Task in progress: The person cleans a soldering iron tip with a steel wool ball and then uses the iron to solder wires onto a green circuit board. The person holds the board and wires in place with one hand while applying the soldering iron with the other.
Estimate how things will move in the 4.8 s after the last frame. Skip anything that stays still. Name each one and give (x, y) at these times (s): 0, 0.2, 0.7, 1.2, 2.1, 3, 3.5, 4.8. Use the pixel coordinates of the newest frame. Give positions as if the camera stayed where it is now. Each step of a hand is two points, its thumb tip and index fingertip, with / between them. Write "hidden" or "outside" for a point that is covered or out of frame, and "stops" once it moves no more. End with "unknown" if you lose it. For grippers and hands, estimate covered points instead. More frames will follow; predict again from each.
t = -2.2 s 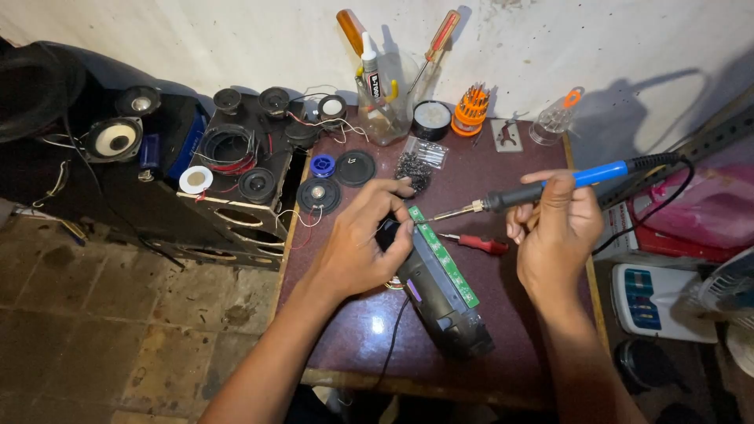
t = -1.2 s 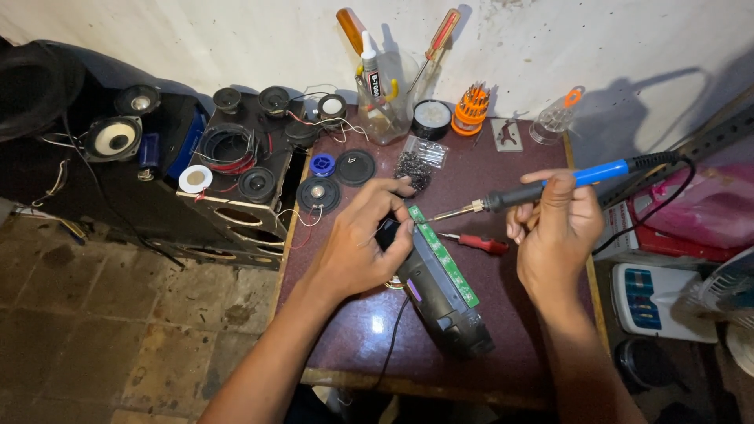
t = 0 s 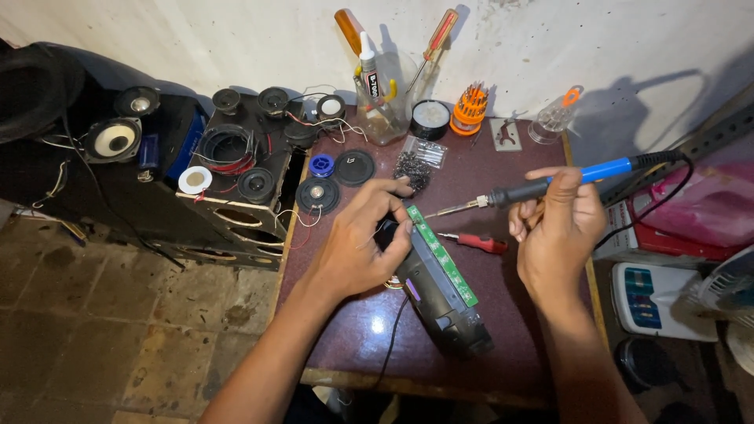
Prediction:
blue and gray soldering iron: (534, 188) (534, 188) (535, 188) (545, 181) (562, 177) (565, 177) (577, 195) (536, 205)
steel wool ball: (411, 172) (411, 172) (411, 172) (411, 172) (411, 172) (411, 163) (416, 185) (410, 208)
left hand: (408, 224)/(401, 223) (409, 225)/(402, 224) (411, 227)/(401, 222) (333, 243)/(374, 206) (323, 253)/(337, 235) (402, 173)/(411, 141) (437, 219)/(431, 145) (428, 227)/(412, 183)
right hand: (576, 171)/(533, 175) (578, 170)/(535, 173) (580, 169)/(537, 174) (589, 171)/(546, 168) (613, 166)/(566, 173) (616, 169)/(566, 167) (642, 188)/(577, 178) (591, 195)/(541, 188)

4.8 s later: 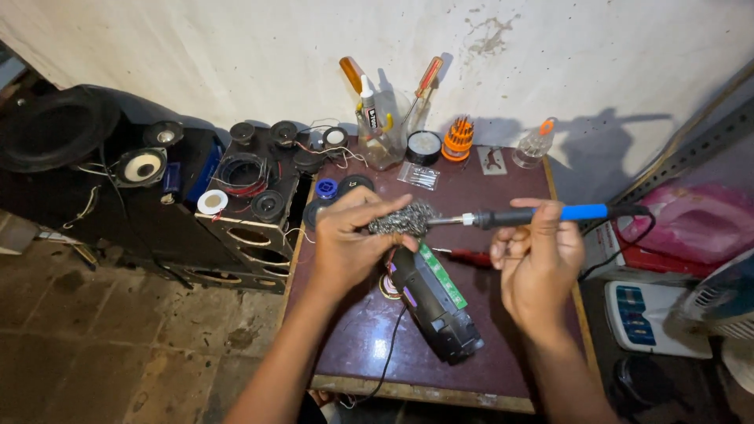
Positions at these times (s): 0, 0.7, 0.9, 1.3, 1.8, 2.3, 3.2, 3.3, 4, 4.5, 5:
blue and gray soldering iron: (515, 217) (515, 217) (521, 215) (514, 216) (553, 209) (526, 218) (569, 202) (572, 202) (569, 202) (561, 203) (550, 205)
steel wool ball: (405, 219) (408, 221) (410, 221) (409, 217) (393, 201) (412, 211) (382, 165) (398, 172) (405, 193) stops
left hand: (421, 236)/(407, 198) (427, 238)/(411, 199) (415, 242)/(419, 199) (423, 228)/(420, 200) (407, 216)/(395, 169) (424, 233)/(413, 194) (391, 175)/(391, 142) (404, 181)/(410, 155) (365, 236)/(369, 230) (365, 295)/(361, 302) (365, 255)/(369, 247)
right hand: (559, 206)/(519, 203) (558, 204)/(517, 203) (571, 201)/(528, 199) (535, 204)/(519, 204) (583, 199)/(560, 202) (549, 208)/(537, 208) (598, 190)/(577, 197) (602, 190)/(580, 197) (597, 192)/(577, 198) (589, 192)/(569, 198) (576, 193)/(556, 197)

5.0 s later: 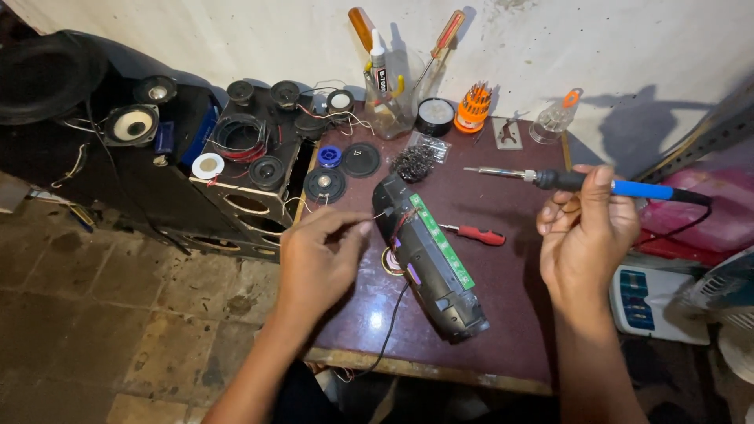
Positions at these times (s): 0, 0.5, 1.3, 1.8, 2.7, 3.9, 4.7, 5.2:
blue and gray soldering iron: (573, 181) (549, 180) (536, 183) (530, 185) (519, 190) (514, 191) stops
short piece of solder wire: (376, 218) (412, 211) (412, 213) (414, 210) stops
left hand: (368, 227)/(373, 218) (405, 218)/(405, 214) (411, 220)/(406, 216) stops
right hand: (604, 169)/(580, 173) (576, 171)/(555, 172) (572, 169)/(539, 172) (563, 172)/(532, 173) (547, 173)/(520, 179) (535, 173)/(512, 182) stops

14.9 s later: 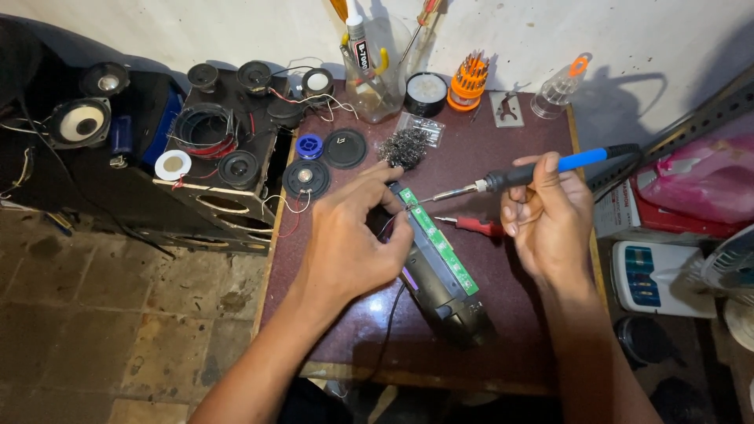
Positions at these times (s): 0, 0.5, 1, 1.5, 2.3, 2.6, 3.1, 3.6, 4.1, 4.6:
blue and gray soldering iron: (518, 175) (534, 169) (535, 173) (523, 179) (529, 177) (534, 175) (534, 174) (544, 170) (608, 220) (567, 206)
short piece of solder wire: (410, 207) (364, 200) hidden hidden hidden hidden hidden hidden hidden hidden
left hand: (403, 215)/(396, 216) (356, 212)/(353, 210) (355, 271)/(352, 259) (426, 260)/(359, 164) (431, 265)/(364, 172) (429, 265)/(369, 172) (433, 275)/(386, 175) (427, 271)/(374, 166) (435, 357)/(371, 228) (441, 346)/(414, 230)
right hand: (551, 154)/(517, 164) (573, 147)/(534, 158) (575, 151)/(535, 162) (551, 160)/(524, 170) (563, 156)/(530, 169) (573, 155)/(537, 166) (572, 155)/(537, 163) (588, 153)/(550, 161) (671, 213)/(611, 213) (619, 198)/(577, 193)

